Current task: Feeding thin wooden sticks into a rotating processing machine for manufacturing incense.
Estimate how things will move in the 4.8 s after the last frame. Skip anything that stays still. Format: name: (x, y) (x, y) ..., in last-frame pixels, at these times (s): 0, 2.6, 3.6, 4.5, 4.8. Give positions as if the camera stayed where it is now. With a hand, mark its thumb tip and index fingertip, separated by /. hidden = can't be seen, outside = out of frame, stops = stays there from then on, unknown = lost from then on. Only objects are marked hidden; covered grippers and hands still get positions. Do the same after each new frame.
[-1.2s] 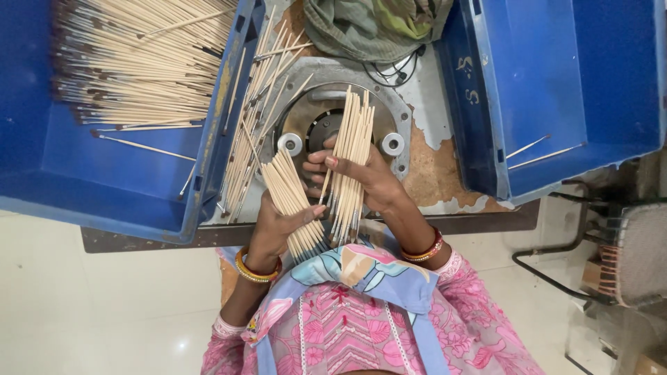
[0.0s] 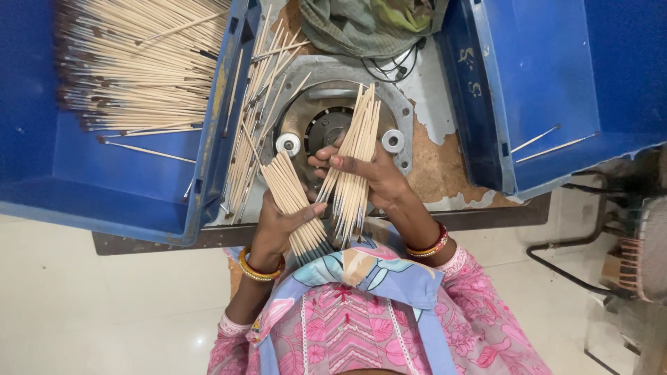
bundle of thin wooden brushes: (353, 161) (368, 208) (377, 214) (374, 219) (373, 219)
bundle of thin wooden brushes: (295, 206) (356, 201) (346, 213) (326, 221) (326, 220)
left hand: (320, 208)/(308, 196) (358, 218)/(361, 195) (364, 237)/(363, 216) (356, 243)/(357, 222) (360, 243)/(354, 219)
right hand: (339, 160)/(339, 139) (388, 185)/(381, 141) (368, 224)/(367, 210) (362, 229)/(361, 212) (363, 228)/(363, 208)

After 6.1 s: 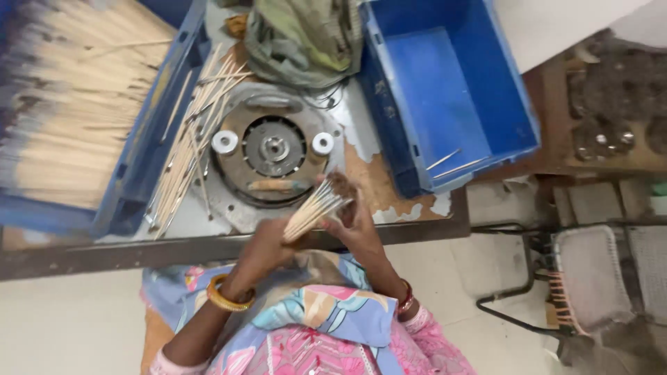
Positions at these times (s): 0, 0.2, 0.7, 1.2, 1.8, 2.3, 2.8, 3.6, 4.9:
bundle of thin wooden brushes: (316, 208) (342, 215) (448, 130) (443, 156) (450, 155) stops
bundle of thin wooden brushes: (316, 208) (343, 215) (446, 131) hidden hidden hidden hidden hidden hidden
left hand: (300, 245)/(302, 226) (290, 232)/(292, 224) (264, 291)/(231, 306) outside outside outside outside/(191, 367) (79, 21)/(73, 8) (98, 70)/(105, 57)
right hand: (313, 232)/(329, 180) (323, 231)/(322, 196) (451, 139)/(454, 127) (430, 143)/(432, 130) (423, 146)/(430, 136) (445, 138)/(452, 137) (444, 137)/(453, 138) (432, 148)/(439, 145) (441, 150)/(447, 146)

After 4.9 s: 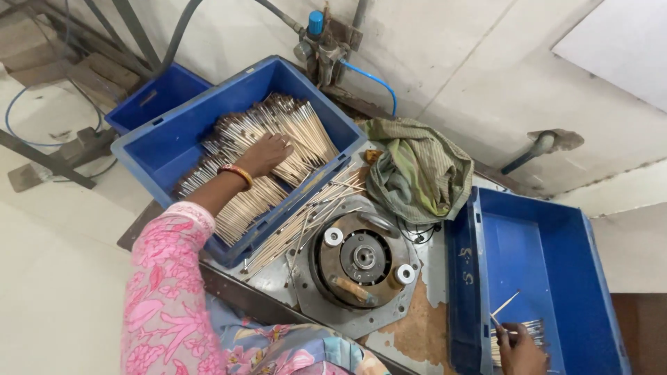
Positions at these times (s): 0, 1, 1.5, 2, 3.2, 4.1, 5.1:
thick bundle of wooden brushes: (261, 146) (232, 154) (252, 113) (226, 122) (300, 298) stops
small bunch of wooden brushes: hidden hidden hidden hidden hidden (382, 252) (406, 249)
left hand: (276, 154)/(285, 149) (260, 162)/(264, 147) (271, 115)/(260, 94) (234, 104)/(224, 102) (322, 290)/(322, 272) (311, 283)/(305, 265) (317, 287)/(307, 258)
right hand: (500, 329)/(507, 328) (497, 327)/(504, 326) (495, 325)/(503, 324) (498, 327)/(506, 325) (326, 283)/(332, 275) (368, 255)/(369, 255) (386, 255)/(377, 254)

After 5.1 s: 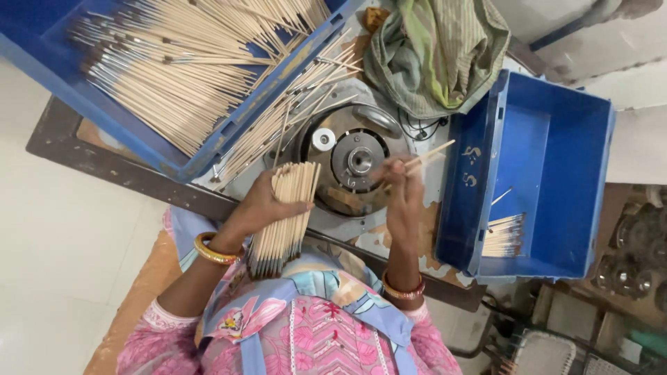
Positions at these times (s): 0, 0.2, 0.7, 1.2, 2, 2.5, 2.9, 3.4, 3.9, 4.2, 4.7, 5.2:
thick bundle of wooden brushes: (283, 219) (296, 209) (279, 221) (281, 217) (285, 220) (286, 216) (277, 221) (293, 211) (275, 223) (292, 209) (277, 223) (286, 219)
small bunch of wooden brushes: (419, 161) (342, 196) (371, 164) (385, 164) (385, 166) (374, 196) (371, 160) (336, 206) (362, 164) (338, 200) (360, 164) (368, 156)
left hand: (308, 208)/(292, 172) (320, 214)/(316, 181) (295, 204)/(294, 184) (302, 198)/(297, 180) (310, 205)/(307, 184) (314, 210)/(306, 184) (304, 206)/(301, 185) (317, 219)/(318, 189) (299, 206)/(295, 190) (319, 213)/(323, 180) (297, 204)/(296, 189) (313, 199)/(311, 184)
right hand: (393, 169)/(381, 167) (349, 202)/(354, 191) (367, 168)/(367, 158) (388, 181)/(387, 171) (391, 184)/(390, 171) (354, 196)/(348, 185) (380, 178)/(385, 160) (349, 212)/(348, 195) (369, 174)/(365, 162) (349, 206)/(350, 196) (366, 171)/(364, 160) (385, 177)/(386, 169)

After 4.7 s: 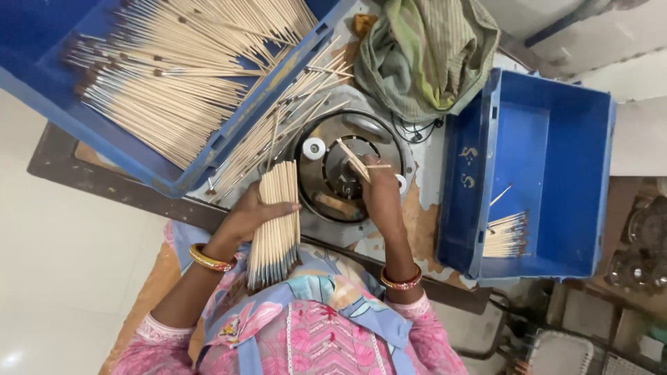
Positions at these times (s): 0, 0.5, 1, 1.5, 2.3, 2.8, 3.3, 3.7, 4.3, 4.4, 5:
thick bundle of wooden brushes: (275, 224) (284, 219) (283, 215) (271, 220) (259, 219) (247, 222) (218, 244) (238, 231) (260, 226) (265, 223) (266, 223)
small bunch of wooden brushes: (357, 162) (366, 154) (328, 190) (356, 157) (472, 196) (377, 155) (311, 216) (411, 170) (359, 162) (374, 163) (357, 158)
left hand: (295, 204)/(294, 189) (310, 199)/(308, 183) (315, 213)/(311, 183) (293, 205)/(290, 186) (275, 200)/(269, 183) (259, 204)/(245, 177) (223, 216)/(220, 200) (252, 209)/(241, 188) (276, 211)/(272, 188) (284, 215)/(270, 188) (289, 210)/(284, 187)
right hand: (364, 169)/(361, 158) (383, 174)/(384, 166) (338, 201)/(338, 189) (368, 174)/(365, 158) (406, 189)/(402, 177) (369, 171)/(369, 162) (272, 193)/(266, 172) (374, 183)/(381, 173) (366, 172)/(367, 156) stops

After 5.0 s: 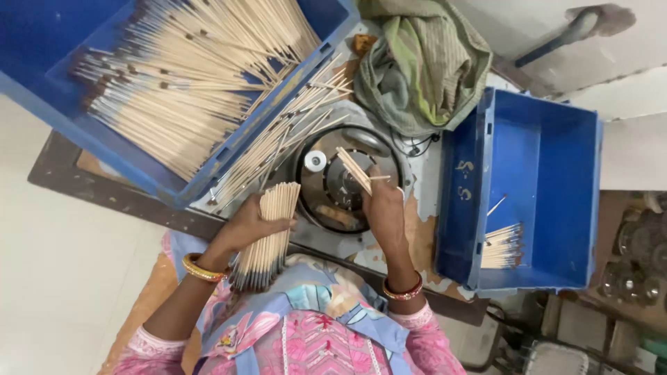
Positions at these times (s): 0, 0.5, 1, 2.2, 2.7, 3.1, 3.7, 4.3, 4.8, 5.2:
thick bundle of wooden brushes: (268, 235) (288, 236) (268, 234) (284, 230) (274, 232) (282, 230) (280, 234) (270, 235) (285, 231) (272, 240)
small bunch of wooden brushes: (357, 172) (322, 219) (361, 171) (319, 209) (352, 168) (340, 210) (372, 185) (352, 173) (410, 189) (355, 179)
left hand: (291, 222)/(286, 200) (319, 241)/(327, 212) (283, 211)/(285, 201) (313, 231)/(313, 200) (293, 223)/(289, 209) (313, 231)/(311, 199) (305, 230)/(301, 210) (288, 223)/(286, 211) (309, 230)/(307, 211) (292, 227)/(289, 213)
right hand: (365, 185)/(367, 171) (332, 230)/(329, 209) (368, 188)/(372, 168) (342, 212)/(342, 194) (367, 186)/(366, 170) (349, 224)/(349, 203) (363, 196)/(359, 178) (365, 190)/(367, 171) (373, 203)/(375, 193) (364, 191)/(368, 168)

